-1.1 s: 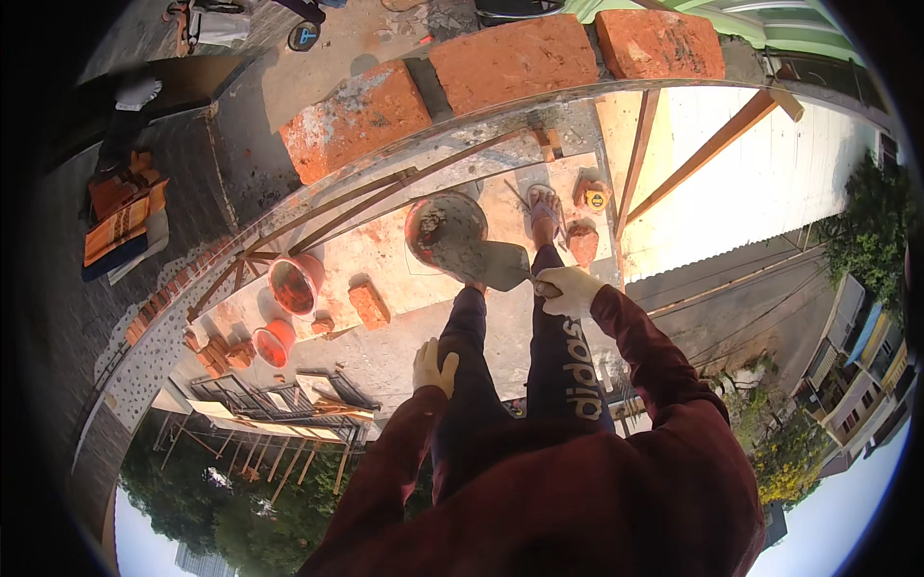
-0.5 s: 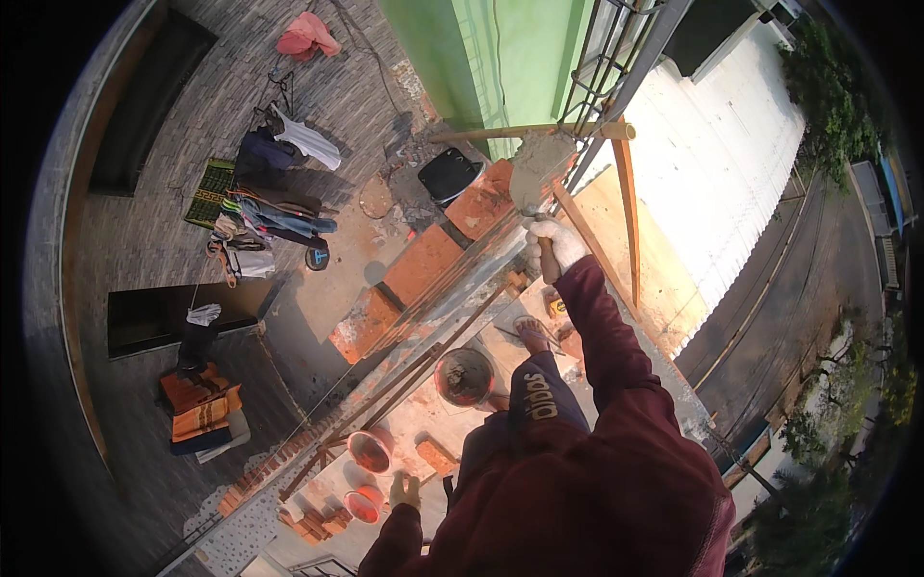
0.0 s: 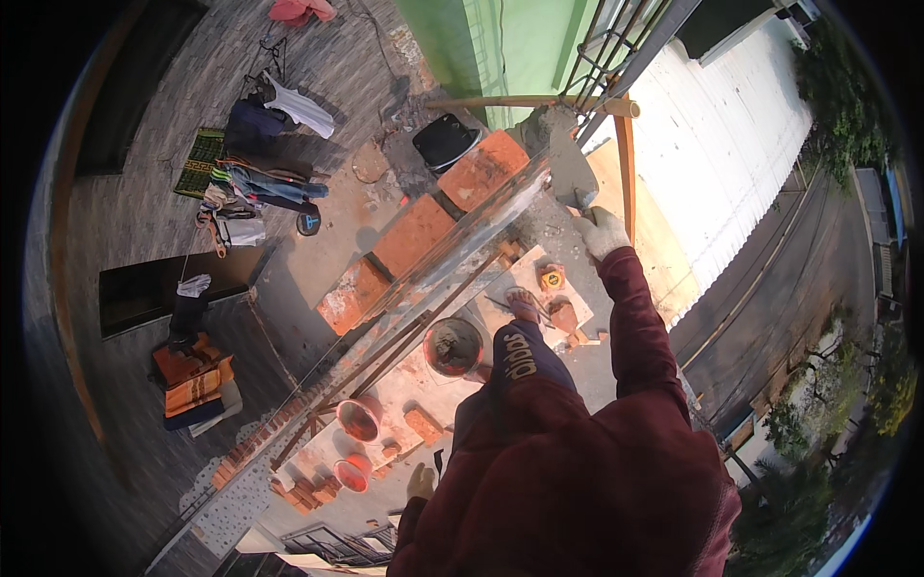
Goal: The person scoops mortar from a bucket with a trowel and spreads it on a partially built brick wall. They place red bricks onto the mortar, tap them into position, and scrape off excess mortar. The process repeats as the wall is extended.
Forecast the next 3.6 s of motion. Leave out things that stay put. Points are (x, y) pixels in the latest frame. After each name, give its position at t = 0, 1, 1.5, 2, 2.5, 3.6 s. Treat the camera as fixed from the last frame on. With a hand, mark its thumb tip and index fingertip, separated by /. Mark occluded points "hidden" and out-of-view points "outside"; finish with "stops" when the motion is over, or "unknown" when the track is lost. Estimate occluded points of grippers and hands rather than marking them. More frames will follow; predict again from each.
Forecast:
metal trowel with wooden handle: (575, 183) (595, 151) (553, 90) (553, 96) (531, 212) (444, 385)
left hand: (431, 469)/(422, 465) (447, 479)/(442, 474) (462, 475)/(461, 470) (455, 476)/(457, 471) (423, 481)/(426, 478) (496, 461)/(502, 454)
right hand: (576, 220)/(581, 228) (608, 169)/(615, 182) (572, 91)/(578, 87) (596, 135)/(598, 128) (559, 184)/(538, 191) (429, 363)/(441, 382)

